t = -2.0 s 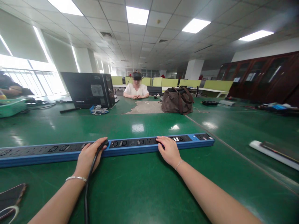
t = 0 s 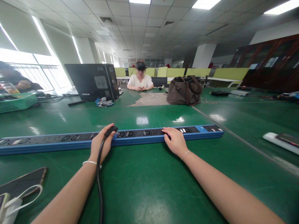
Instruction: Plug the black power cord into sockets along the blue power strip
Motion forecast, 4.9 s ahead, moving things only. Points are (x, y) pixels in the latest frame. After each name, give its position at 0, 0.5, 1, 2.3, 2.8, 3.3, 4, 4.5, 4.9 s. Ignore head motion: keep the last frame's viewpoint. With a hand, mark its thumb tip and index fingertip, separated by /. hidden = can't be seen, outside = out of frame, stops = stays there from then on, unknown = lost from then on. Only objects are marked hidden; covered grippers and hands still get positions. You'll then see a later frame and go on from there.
black power cord with plug: (98, 168) (120, 166) (124, 166) (131, 166) (132, 168) (132, 167) (131, 165) (140, 167) (161, 171)
left hand: (113, 132)/(113, 124) (135, 130)/(134, 123) (137, 130)/(137, 124) (141, 132)/(142, 127) (139, 134)/(143, 128) (140, 134)/(142, 128) (140, 132)/(140, 128) (144, 136)/(142, 127) (151, 141)/(149, 130)
right hand: (165, 135)/(161, 132) (165, 135)/(161, 132) (165, 135)/(161, 132) (166, 135)/(161, 132) (165, 135)/(161, 132) (168, 133)/(163, 129) (171, 135)/(166, 126) (160, 139)/(156, 132) (158, 141)/(155, 132)

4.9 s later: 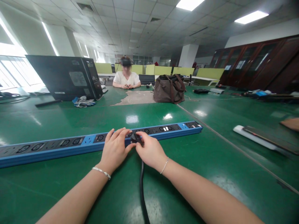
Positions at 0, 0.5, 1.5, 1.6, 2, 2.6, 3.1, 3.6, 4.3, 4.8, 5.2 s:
black power cord with plug: (142, 174) (167, 168) (164, 165) (164, 165) (164, 164) (165, 168) (165, 171) (164, 167) (196, 167) (192, 164) (192, 159)
right hand: (139, 142)/(136, 133) (158, 127)/(157, 122) (157, 128)/(155, 124) (157, 128)/(155, 124) (157, 128)/(155, 124) (157, 131)/(154, 126) (158, 135)/(156, 125) (156, 129)/(155, 124) (180, 123)/(177, 120) (179, 125)/(175, 121) (176, 123)/(175, 124)

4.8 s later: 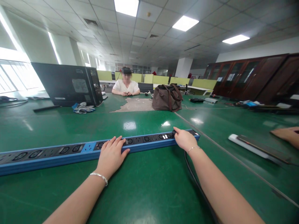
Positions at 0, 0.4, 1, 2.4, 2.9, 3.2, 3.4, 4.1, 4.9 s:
black power cord with plug: (191, 173) (191, 167) (193, 170) (204, 171) (205, 175) (205, 176) (205, 177) (206, 180) (203, 179)
right hand: (177, 133)/(174, 129) (175, 131)/(174, 132) (175, 131)/(175, 131) (188, 122)/(184, 122) (183, 130)/(183, 131) (182, 131)/(181, 132) stops

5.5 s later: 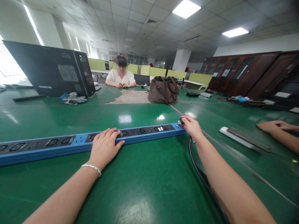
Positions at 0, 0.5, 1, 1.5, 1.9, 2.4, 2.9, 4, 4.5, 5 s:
black power cord with plug: (193, 167) (191, 167) (191, 167) (192, 167) (191, 166) (189, 167) (187, 167) (196, 167) (196, 165) (199, 163)

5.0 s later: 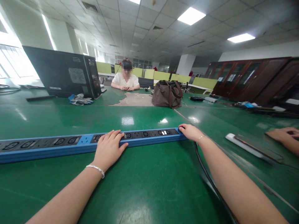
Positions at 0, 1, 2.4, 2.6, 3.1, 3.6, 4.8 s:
black power cord with plug: (204, 170) (202, 175) (206, 174) (205, 175) (198, 175) (175, 176) (173, 180)
right hand: (180, 128)/(178, 128) (181, 128)/(178, 126) (191, 123)/(188, 121) (191, 123)/(189, 121) (183, 124)/(180, 121) (157, 129)/(154, 126) (153, 131)/(153, 129)

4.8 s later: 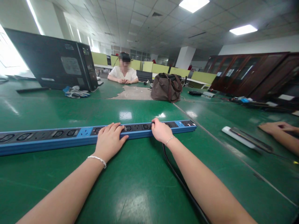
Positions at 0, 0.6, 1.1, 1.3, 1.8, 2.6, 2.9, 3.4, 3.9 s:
black power cord with plug: (172, 169) (174, 162) (156, 172) (149, 174) (89, 165) (103, 166) (104, 166) (102, 167) (104, 169)
left hand: (127, 135)/(124, 128) (127, 135)/(120, 123) (131, 137)/(134, 125) (129, 137)/(135, 130) (111, 124)/(108, 118) (120, 128)/(120, 121) (119, 126)/(118, 121) (118, 127)/(118, 122) (120, 129)/(122, 125)
right hand: (153, 124)/(152, 122) (159, 118)/(157, 115) (137, 130)/(133, 123) (132, 134)/(128, 125) (145, 129)/(141, 124) (144, 131)/(138, 126) (143, 131)/(138, 128) stops

